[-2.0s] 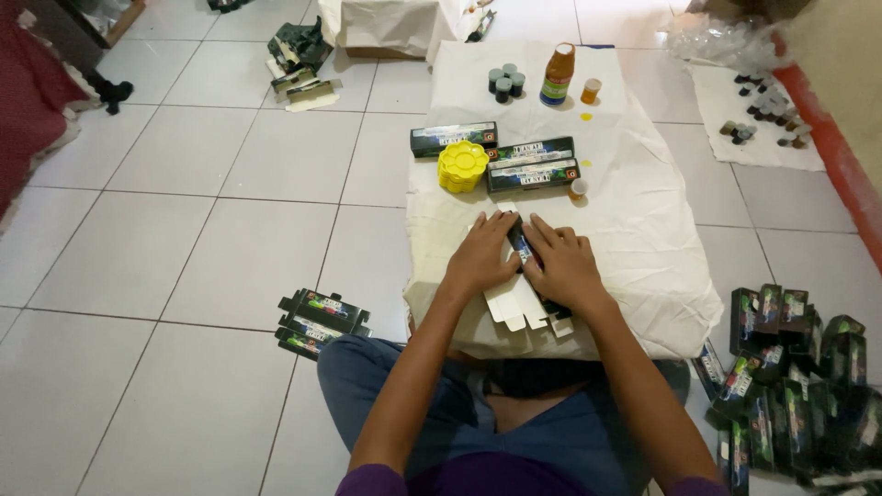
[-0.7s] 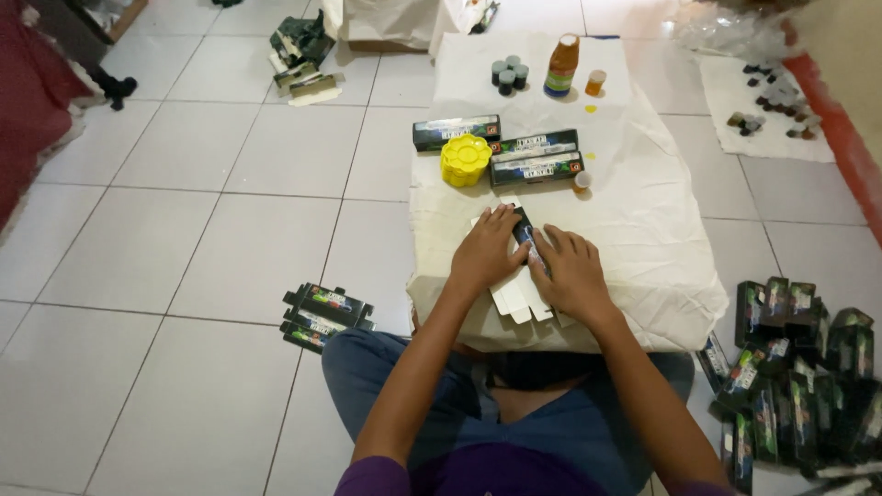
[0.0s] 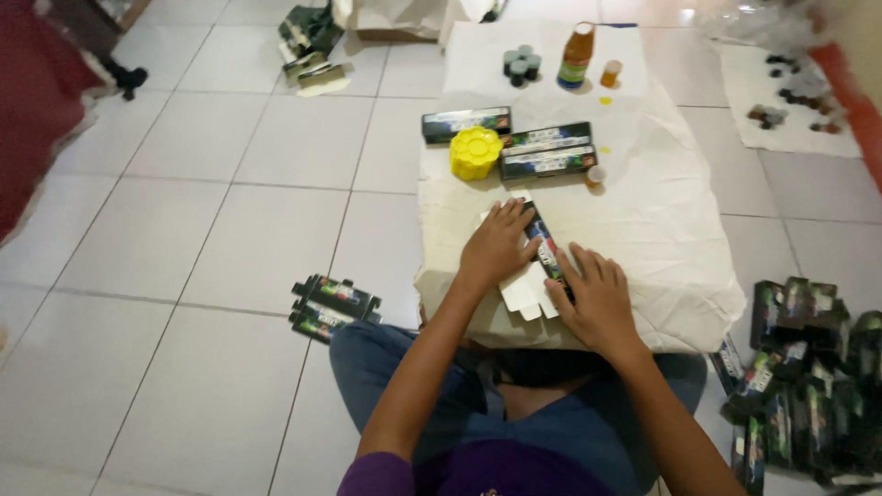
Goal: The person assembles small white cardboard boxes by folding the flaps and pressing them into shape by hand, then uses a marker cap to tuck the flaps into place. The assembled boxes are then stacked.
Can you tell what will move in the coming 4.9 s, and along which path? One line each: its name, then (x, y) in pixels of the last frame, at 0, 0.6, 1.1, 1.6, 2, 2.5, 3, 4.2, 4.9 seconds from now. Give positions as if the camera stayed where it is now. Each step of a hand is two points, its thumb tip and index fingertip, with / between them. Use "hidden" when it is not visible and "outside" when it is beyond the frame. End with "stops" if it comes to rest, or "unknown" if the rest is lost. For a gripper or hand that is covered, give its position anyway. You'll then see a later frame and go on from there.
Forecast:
right hand: (546, 284)/(556, 252) (554, 298)/(563, 263) (563, 303)/(569, 272) (550, 280)/(556, 247) (531, 250)/(543, 222) (515, 231)/(530, 196) (528, 279)/(541, 239) (545, 317)/(560, 269) (523, 241)/(536, 207)

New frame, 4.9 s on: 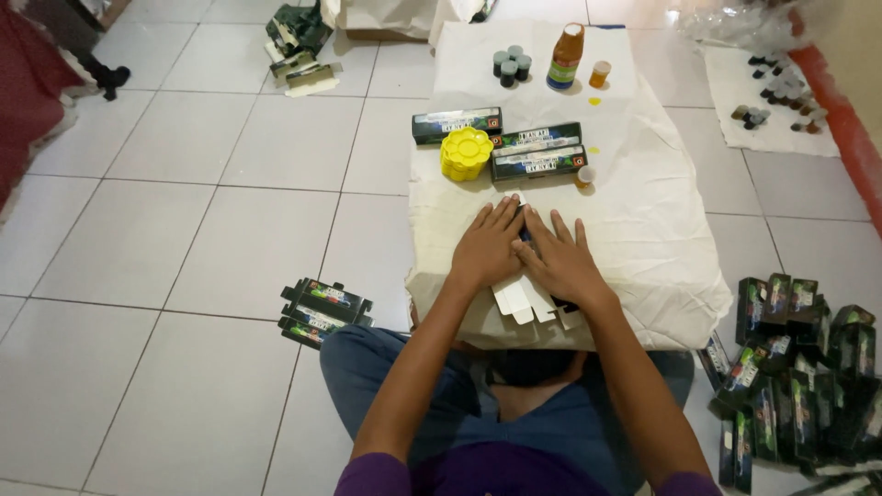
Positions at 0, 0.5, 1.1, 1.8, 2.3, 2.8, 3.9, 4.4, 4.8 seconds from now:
unfolded cardboard box, white inside and dark printed outside: (526, 267) (526, 266) (533, 267) (612, 235) (569, 237) (535, 252) stops
left hand: (524, 245)/(526, 208) (530, 245)/(527, 208) (531, 237)/(526, 201) (602, 262)/(587, 230) (545, 246)/(537, 222) (513, 250)/(513, 220) (526, 258)/(522, 223) (551, 265)/(519, 234) (556, 288)/(517, 250)
right hand: (515, 242)/(528, 209) (521, 291)/(539, 246) (562, 289)/(564, 259) (614, 295)/(625, 264) (551, 278)/(598, 227) (521, 274)/(520, 245) (528, 271)/(521, 239) stops

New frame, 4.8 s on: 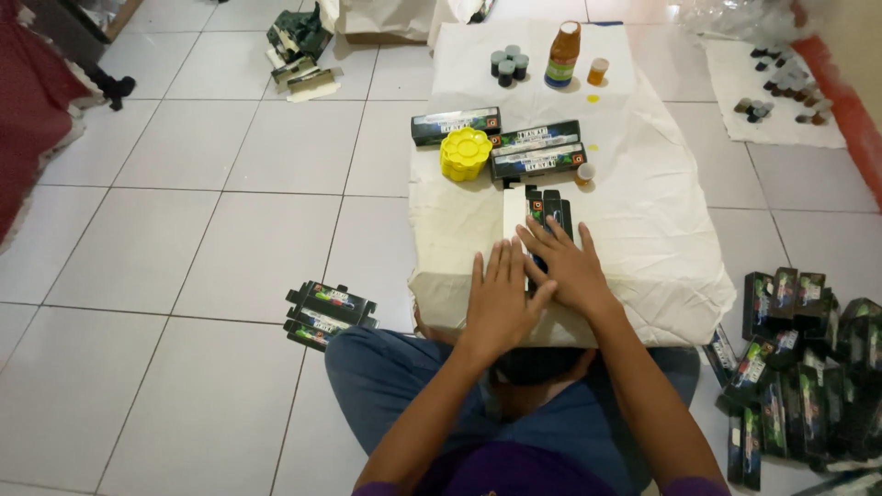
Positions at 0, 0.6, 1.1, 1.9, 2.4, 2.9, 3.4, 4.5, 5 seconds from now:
left hand: (556, 282)/(517, 244) (552, 321)/(519, 266) (552, 293)/(524, 251) (550, 248)/(519, 219) (548, 298)/(516, 257) (546, 317)/(517, 273) (543, 235)/(518, 204) (552, 314)/(519, 268) (545, 317)/(515, 266)

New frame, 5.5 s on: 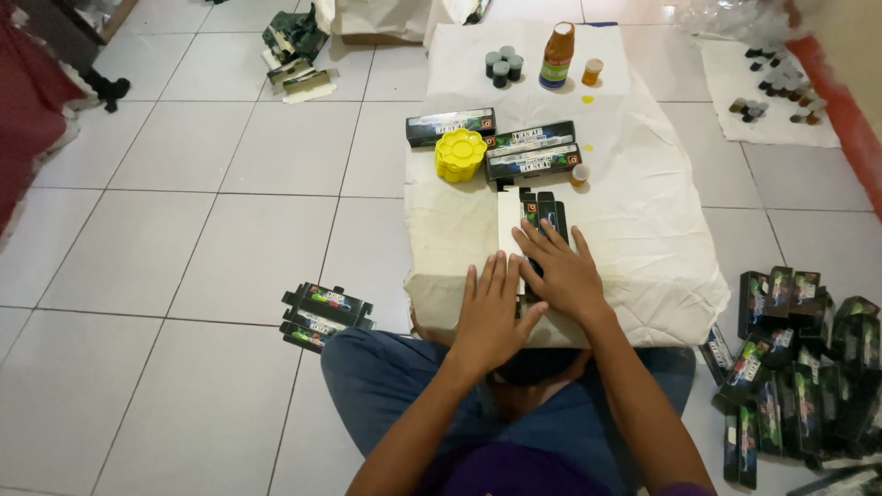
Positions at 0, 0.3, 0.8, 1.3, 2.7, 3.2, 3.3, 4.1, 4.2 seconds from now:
unfolded cardboard box, white inside and dark printed outside: (526, 247) (527, 246) (533, 242) (548, 237) (561, 224) (580, 263) (576, 262) (547, 258) (546, 257)
assembled dark printed box: (532, 163) (532, 163) (532, 163) (524, 167) (496, 180) stops
left hand: (548, 304)/(515, 258) (536, 327)/(510, 270) (525, 295)/(503, 254) (558, 326)/(549, 260) (535, 238)/(530, 207) (559, 274)/(564, 239) (562, 275)/(569, 242) (545, 243)/(545, 209) (552, 254)/(542, 218)
right hand: (521, 261)/(512, 232) (519, 260)/(524, 223) (512, 273)/(520, 258) (548, 299)/(552, 273) (606, 242)/(593, 240) (609, 284)/(605, 283) (601, 292)/(596, 290) (549, 302)/(555, 273) (551, 298)/(554, 275)

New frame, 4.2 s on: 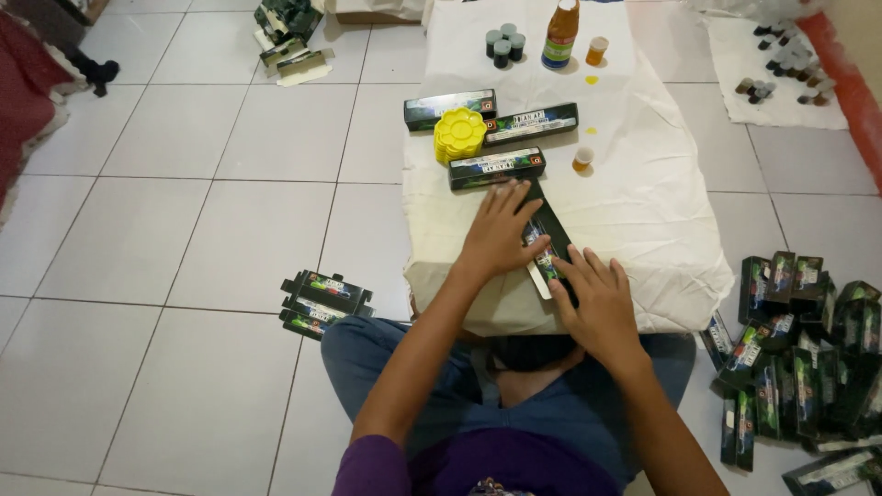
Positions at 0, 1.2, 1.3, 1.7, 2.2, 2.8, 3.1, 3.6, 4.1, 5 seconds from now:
unfolded cardboard box, white inside and dark printed outside: (544, 242) (538, 236) (542, 238) (540, 236) (539, 234) (543, 240) (548, 240) (570, 225) (593, 210) (547, 236)
left hand: (550, 239)/(540, 202) (539, 227)/(527, 189) (539, 228)/(527, 189) (537, 228)/(526, 189) (538, 226)/(527, 186) (536, 213)/(528, 184) (527, 210)/(516, 196) (562, 237)/(548, 217) (586, 226)/(568, 199) (540, 238)/(525, 198)
right hand: (549, 284)/(552, 260) (552, 259)/(548, 225) (561, 281)/(560, 245) (537, 254)/(546, 214) (543, 254)/(544, 213) (546, 284)/(576, 235) (571, 272)/(589, 225) (610, 252)/(609, 226) (618, 253)/(625, 225) (546, 247)/(550, 212)

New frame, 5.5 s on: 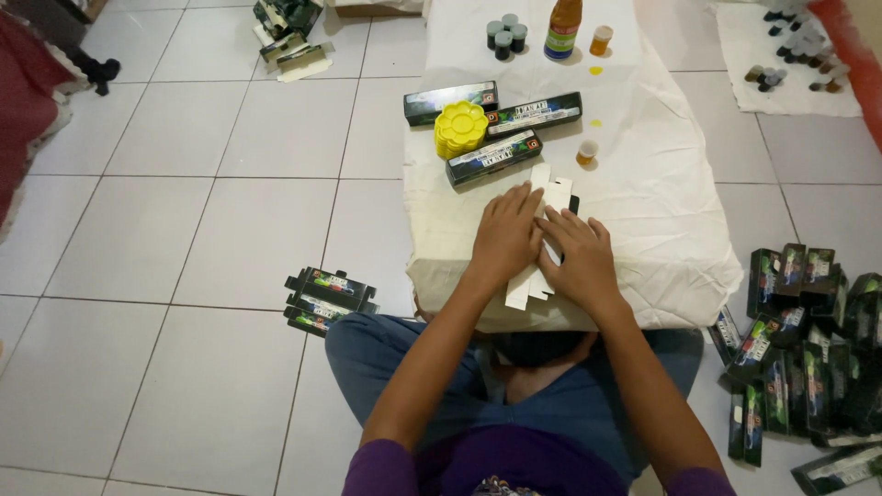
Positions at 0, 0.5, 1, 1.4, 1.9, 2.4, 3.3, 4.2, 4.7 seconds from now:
left hand: (535, 226)/(542, 191) (541, 229)/(539, 196) (551, 243)/(534, 212) (572, 272)/(534, 229) (560, 309)/(528, 256) (564, 255)/(538, 213) (533, 304)/(523, 262) (549, 290)/(529, 229) (559, 284)/(546, 229)
right hand: (538, 247)/(537, 221) (543, 248)/(539, 223) (539, 251)/(534, 220) (536, 248)/(534, 219) (536, 242)/(534, 216) (538, 241)/(537, 211) (538, 233)/(544, 206) (553, 216)/(560, 194) (562, 216)/(565, 190)

